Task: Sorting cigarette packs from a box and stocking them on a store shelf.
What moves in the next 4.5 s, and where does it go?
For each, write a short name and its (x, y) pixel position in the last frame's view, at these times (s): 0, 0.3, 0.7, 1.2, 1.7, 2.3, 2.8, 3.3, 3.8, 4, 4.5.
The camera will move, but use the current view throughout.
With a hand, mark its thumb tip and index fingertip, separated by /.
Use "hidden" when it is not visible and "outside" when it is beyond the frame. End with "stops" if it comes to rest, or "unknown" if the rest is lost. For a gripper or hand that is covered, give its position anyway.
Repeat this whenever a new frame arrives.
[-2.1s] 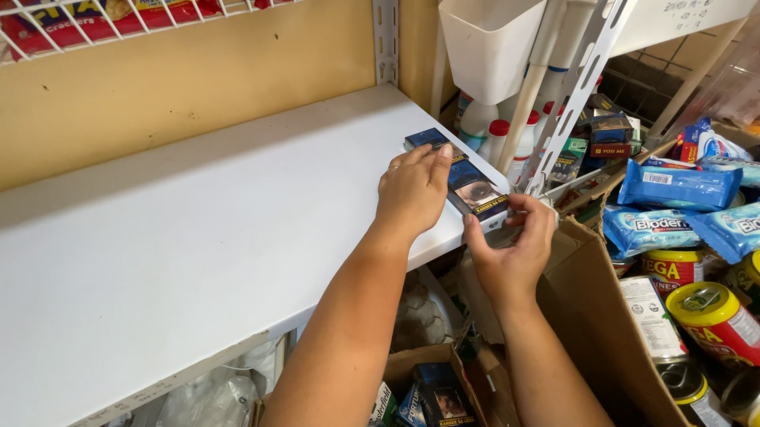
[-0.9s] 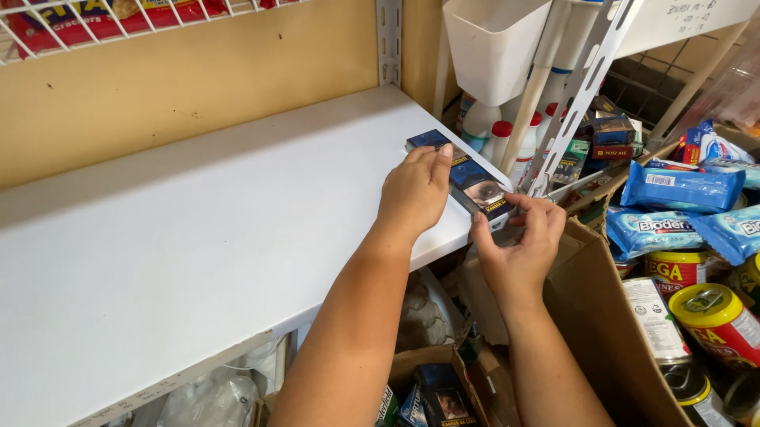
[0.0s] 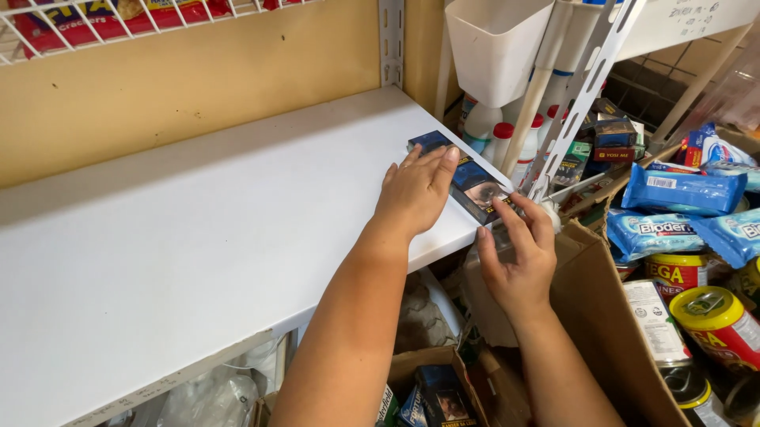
left hand: (453, 154)/(450, 155) (453, 154)/(451, 152) (455, 155)/(450, 154) (454, 155)/(450, 155) (447, 148)/(444, 149) (440, 143)/(443, 163) (437, 141)/(443, 164) (438, 145)/(443, 164) (437, 142)/(437, 147) (436, 143)/(436, 146) (441, 143)/(446, 163)
right hand: (483, 230)/(496, 201) (485, 228)/(498, 201) (485, 229)/(496, 202) (507, 235)/(510, 206) (506, 232)/(508, 205) (501, 233)/(501, 206) (500, 234)/(500, 206) (501, 233)/(499, 205) (513, 238)/(528, 204) (512, 238)/(528, 205) (503, 244)/(514, 210)

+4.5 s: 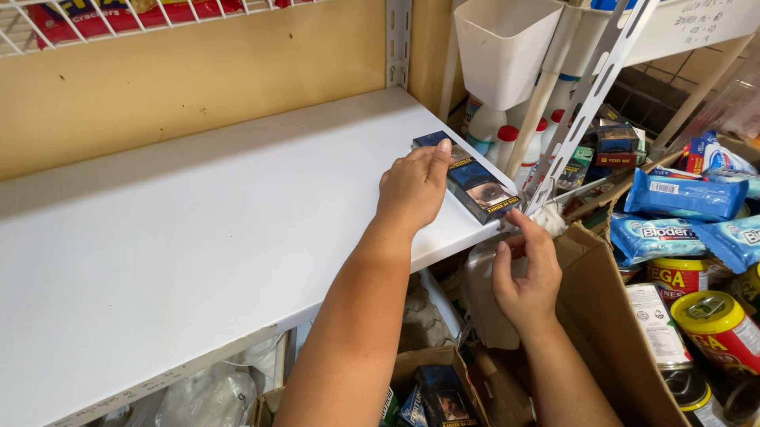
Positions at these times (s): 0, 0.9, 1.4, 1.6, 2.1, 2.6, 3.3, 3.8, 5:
blue and yellow Fortune cigarette pack: hidden hidden (272, 419) (272, 419) (272, 419) outside outside outside hidden
left hand: (445, 145)/(449, 164) (477, 213)/(483, 185) (378, 381)/(378, 353) (356, 424)/(353, 393) outside outside outside/(267, 404) outside outside
right hand: (504, 245)/(516, 212) (541, 254)/(560, 221) (434, 358)/(426, 337) (381, 426)/(368, 404) outside outside outside/(385, 420) (407, 423)/(406, 418) outside/(379, 426)

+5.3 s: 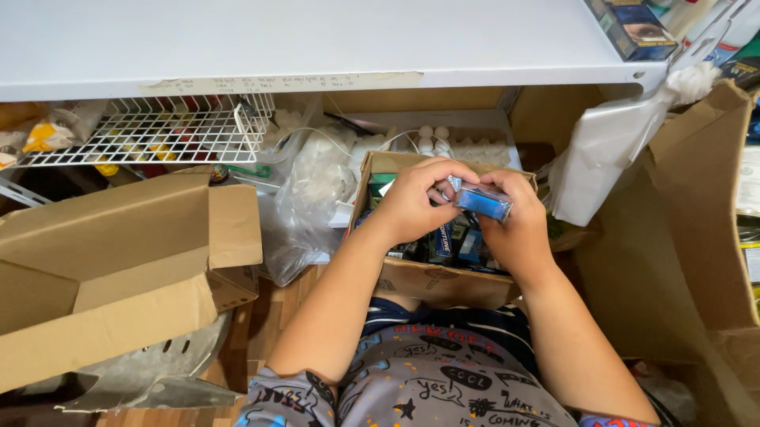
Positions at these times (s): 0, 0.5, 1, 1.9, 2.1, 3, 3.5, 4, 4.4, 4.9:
blue cigarette pack with eye warning: (482, 199) (468, 182) (474, 186) (481, 195) (481, 195) (477, 193) (477, 192) (466, 171) stops
left hand: (458, 210)/(474, 182) (460, 166)/(458, 149) (459, 157)/(459, 168) (459, 160)/(469, 172) (460, 161)/(469, 172) (453, 161)/(457, 156) (454, 162)/(454, 157) (446, 151)/(442, 139) stops
right hand: (477, 206)/(485, 181) (510, 183)/(484, 168) (522, 180)/(484, 167) (472, 199)/(491, 166) (473, 200)/(489, 170) (472, 201)/(484, 173) (473, 200)/(483, 178) (465, 212)/(483, 168) (466, 209)/(475, 165) (465, 210)/(482, 162)

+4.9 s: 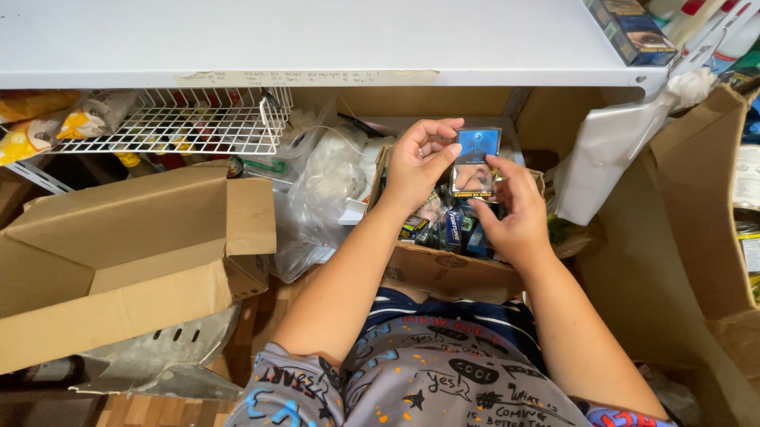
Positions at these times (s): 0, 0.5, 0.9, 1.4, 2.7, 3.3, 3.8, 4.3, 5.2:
blue cigarette pack with eye warning: (475, 163) (477, 165) (506, 151) (590, 63) (590, 17) stops
left hand: (456, 148)/(449, 137) (457, 151)/(451, 142) (480, 144)/(476, 133) (584, 73)/(574, 58) (573, 47)/(579, 31) (573, 40)/(587, 25) (575, 39)/(591, 24) (572, 41)/(594, 22) (574, 43)/(570, 10)
right hand: (472, 205)/(489, 159) (475, 205)/(495, 161) (518, 191)/(535, 156) (595, 108)/(614, 87) (598, 108)/(604, 75) (596, 111)/(602, 76) stops

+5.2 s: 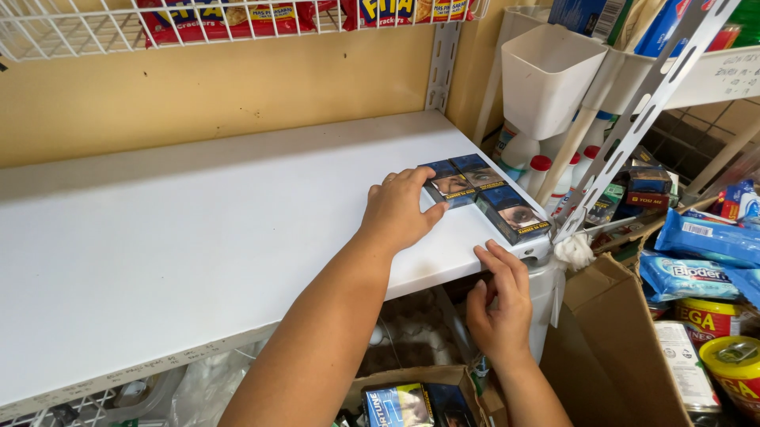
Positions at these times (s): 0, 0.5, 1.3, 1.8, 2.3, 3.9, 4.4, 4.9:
blue cigarette pack with eye warning: (448, 183) (448, 182) (448, 182) (448, 182) (449, 181) (448, 239) stops
blue cigarette pack with green stamp: (449, 406) (449, 406) (449, 406) (449, 406) (449, 406) hidden (428, 373) (423, 380)
blue and yellow Fortune cigarette pack: (398, 407) (398, 407) (398, 407) (398, 407) (398, 407) (398, 407) (390, 397) (382, 398)
left hand: (443, 208)/(429, 174) (443, 210)/(430, 174) (442, 208)/(440, 184) (440, 207)/(439, 185) (441, 206)/(441, 184) outside (380, 385)/(376, 371) (381, 392)/(378, 373)
right hand: (484, 285)/(480, 250) (483, 285)/(479, 250) (483, 286)/(479, 251) (483, 285)/(480, 251) (482, 285)/(480, 250) (414, 388)/(401, 373) (423, 415)/(441, 387) (432, 406)/(437, 386)

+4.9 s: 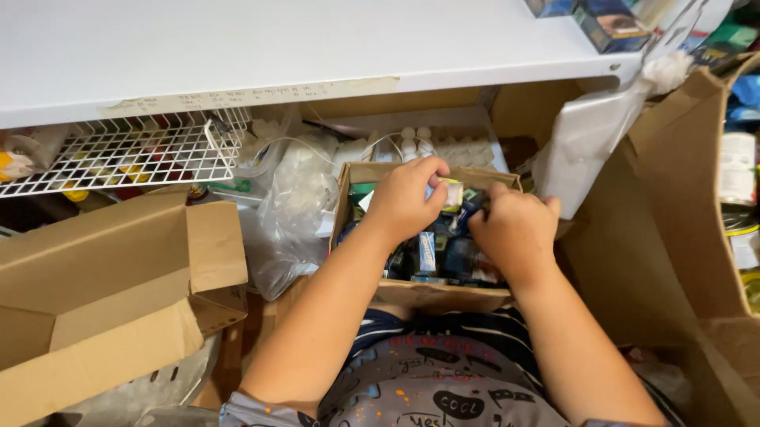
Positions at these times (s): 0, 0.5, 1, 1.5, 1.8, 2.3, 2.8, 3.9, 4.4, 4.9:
blue cigarette pack with green stamp: (476, 211) (467, 179) (477, 198) (456, 185) (452, 175) (462, 173) (464, 159) (463, 181) (483, 165) (552, 86)
left hand: (445, 187)/(444, 173) (455, 194)/(450, 140) (459, 210)/(464, 165) (450, 185)/(446, 147) (440, 154)/(444, 153) (447, 157)/(448, 159) (446, 162)/(433, 143) (453, 203)/(448, 155) (469, 196)/(458, 136) (548, 132)/(526, 36)
right hand: (483, 219)/(490, 206) (465, 202)/(494, 181) (473, 205)/(484, 185) (467, 203)/(495, 168) (479, 194)/(479, 164) (469, 199)/(480, 163) (460, 206)/(473, 168) (474, 201)/(481, 177) (507, 192)/(504, 167) (573, 128)/(599, 90)

